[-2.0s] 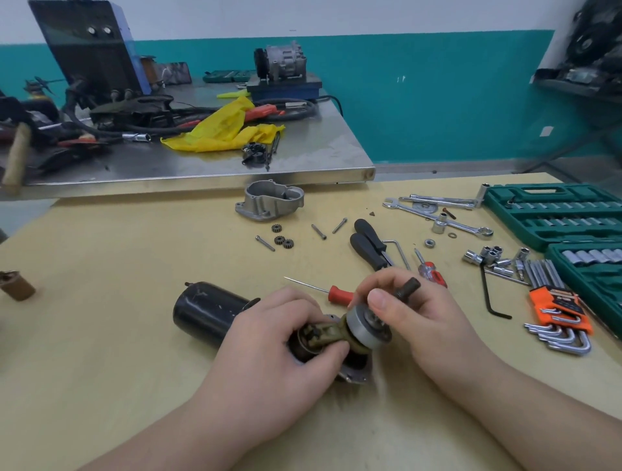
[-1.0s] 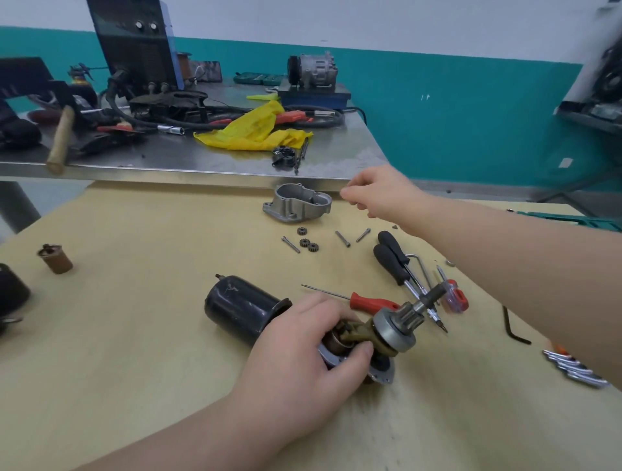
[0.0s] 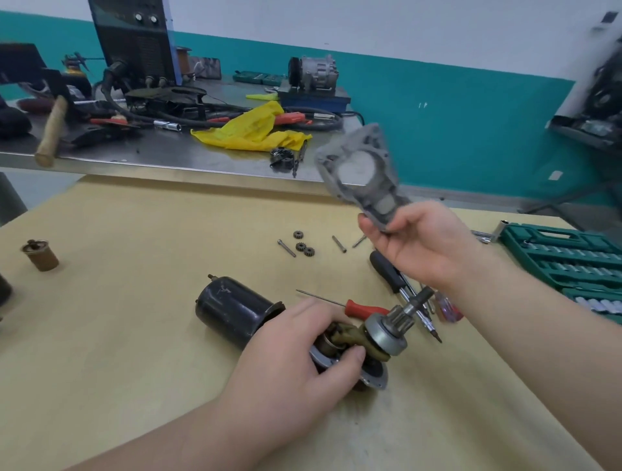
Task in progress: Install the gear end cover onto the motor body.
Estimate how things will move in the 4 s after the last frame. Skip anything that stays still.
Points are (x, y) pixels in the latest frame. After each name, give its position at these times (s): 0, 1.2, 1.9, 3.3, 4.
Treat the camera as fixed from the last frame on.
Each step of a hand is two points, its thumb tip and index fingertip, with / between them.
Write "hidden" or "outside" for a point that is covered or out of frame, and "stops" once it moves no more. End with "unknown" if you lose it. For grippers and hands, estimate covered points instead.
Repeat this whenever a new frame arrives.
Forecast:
starter drive and solenoid assembly: (355, 350) (351, 356) (339, 362) (352, 375) (353, 380)
gray metal gear end cover: (362, 175) (419, 322) (409, 329) (367, 341) (369, 344)
left hand: (360, 351)/(354, 341) (360, 364)/(345, 294) (368, 375)/(358, 305) (348, 332)/(336, 295) (363, 342)/(341, 296)
right hand: (384, 232)/(368, 203) (417, 334)/(443, 299) (379, 350)/(403, 304) (384, 375)/(379, 292) (382, 363)/(375, 301)

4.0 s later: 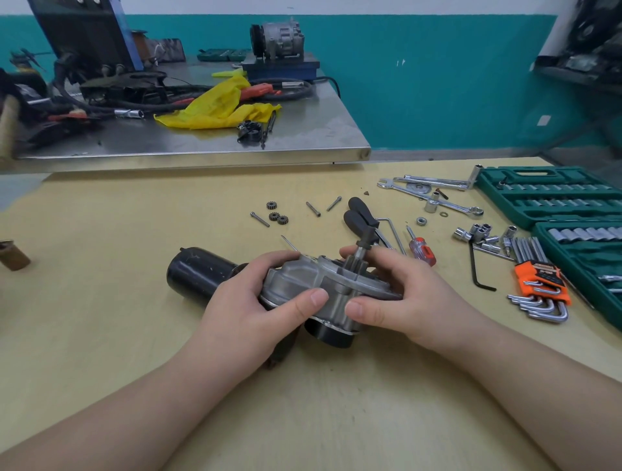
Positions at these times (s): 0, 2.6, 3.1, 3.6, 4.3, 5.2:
starter drive and solenoid assembly: (319, 328) (273, 338) (300, 345) (302, 348) (310, 350) (302, 351)
gray metal gear end cover: (328, 291) (222, 262) (259, 268) (264, 273) (267, 268) (263, 266)
small planetary gear: (283, 220) (311, 216) (328, 282) (325, 286) (329, 286) (324, 287)
left hand: (321, 290)/(304, 252) (218, 290)/(309, 274) (280, 275)/(324, 274) (249, 277)/(290, 286) (273, 284)/(332, 274) (280, 290)/(335, 292)
right hand: (345, 308)/(337, 252) (315, 223)/(308, 212) (338, 283)/(335, 267) (333, 287)/(321, 267) (333, 292)/(330, 276) (329, 296)/(334, 285)

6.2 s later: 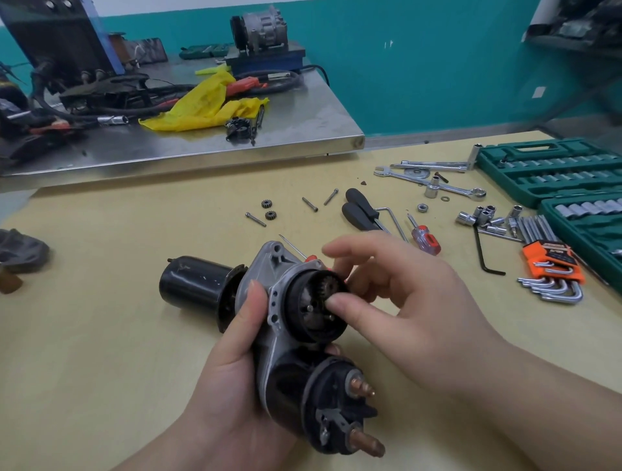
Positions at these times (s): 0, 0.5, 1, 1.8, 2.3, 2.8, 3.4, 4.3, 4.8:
starter drive and solenoid assembly: (309, 359) (310, 366) (312, 354) (342, 353) (348, 345) (328, 346) (321, 358) (299, 358) (308, 350)
gray metal gear end cover: (260, 274) (267, 274) (251, 272) (273, 285) (283, 285) (266, 279) (266, 283) (252, 275) (260, 273)
small planetary gear: (327, 287) (333, 292) (328, 275) (345, 271) (351, 273) (342, 269) (336, 282) (317, 282) (324, 278)
small planetary gear: (270, 216) (270, 216) (270, 216) (270, 216) (270, 216) (270, 216) (270, 216) (299, 219) (324, 222)
left hand: (271, 293)/(332, 280) (278, 301)/(335, 292) (275, 299)/(331, 281) (311, 300)/(345, 287) (327, 313)/(340, 282) (295, 299)/(318, 294) (308, 310)/(352, 297) (237, 285)/(312, 306) (280, 286)/(338, 302)
right hand: (337, 302)/(322, 265) (322, 310)/(315, 279) (324, 294)/(321, 274) (325, 337)/(331, 255) (333, 318)/(340, 273) (334, 279)/(340, 274) (355, 251)/(353, 265) (289, 220)/(289, 227) (329, 228)/(323, 216)

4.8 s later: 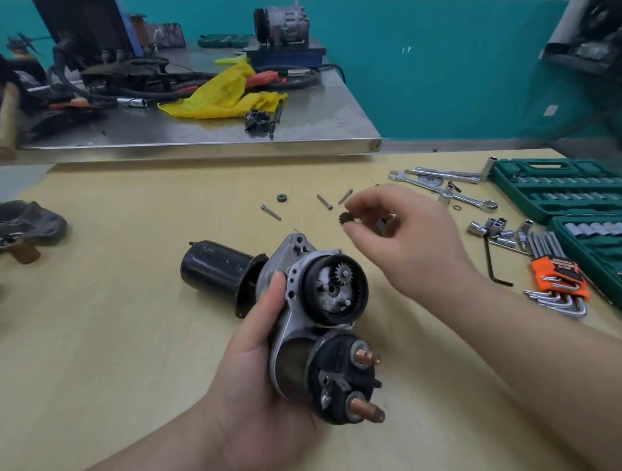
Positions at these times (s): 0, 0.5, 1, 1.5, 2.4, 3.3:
small planetary gear: (346, 218) (341, 288) (331, 292) (336, 292) stops
left hand: (301, 277)/(354, 297) (295, 279)/(363, 289) (298, 275)/(367, 285) (299, 276)/(369, 287) (305, 279)/(365, 291) (308, 280)/(373, 297)
right hand: (350, 225)/(346, 213) (349, 279)/(347, 271) (341, 286)/(337, 276) (346, 288)/(339, 276) (342, 297)/(345, 279) (344, 296)/(343, 278)

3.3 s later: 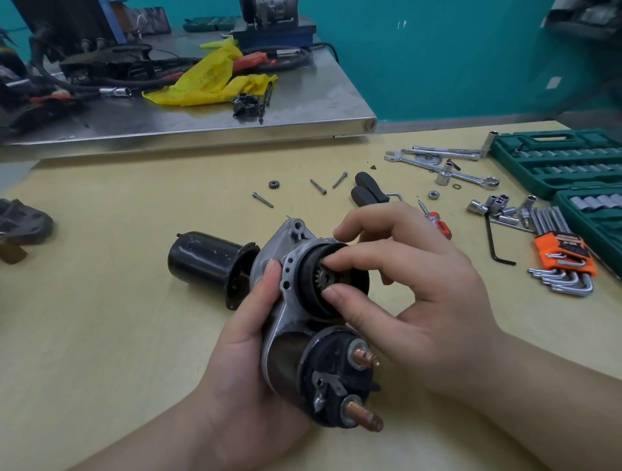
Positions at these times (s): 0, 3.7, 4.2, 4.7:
starter drive and solenoid assembly: (316, 338) hidden hidden (286, 338)
gray metal gear end cover: (278, 250) hidden hidden (268, 229)
small planetary gear: (323, 278) hidden hidden (281, 288)
small planetary gear: (274, 185) (274, 185) (274, 185) (294, 205)
right hand: (336, 283)/(334, 264) (359, 249)/(335, 224) (355, 209)/(330, 204) (291, 187)/(270, 192)

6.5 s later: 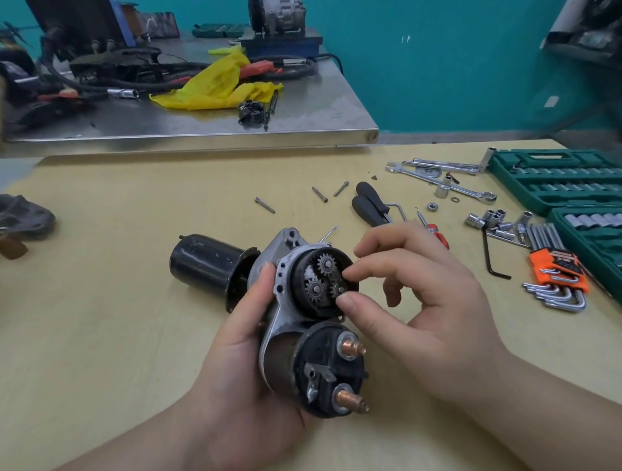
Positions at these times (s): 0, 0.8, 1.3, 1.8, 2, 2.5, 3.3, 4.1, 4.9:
starter drive and solenoid assembly: (313, 332) (337, 350) (285, 321) (221, 285) (262, 299) (301, 314) (295, 324) (303, 343) (294, 336)
gray metal gear end cover: (277, 253) (285, 273) (220, 247) (131, 212) (186, 223) (231, 249) (239, 253) (240, 262) (246, 232)
black cylindrical motor body: (212, 266) (212, 266) (263, 234) (318, 200) (341, 186) (389, 233) (358, 251) (336, 272) (350, 269)
small planetary gear: (328, 263) (350, 274) (287, 239) (205, 194) (261, 219) (299, 247) hidden hidden hidden
small planetary gear: (316, 289) (343, 301) (283, 270) (205, 231) (257, 251) (297, 272) hidden hidden hidden
small planetary gear: (338, 288) (362, 299) (311, 262) (253, 219) (287, 242) (312, 268) hidden hidden hidden
left hand: (291, 276)/(351, 297) (321, 316)/(350, 302) unknown
right hand: (345, 297)/(347, 279) (363, 240)/(357, 227) unknown

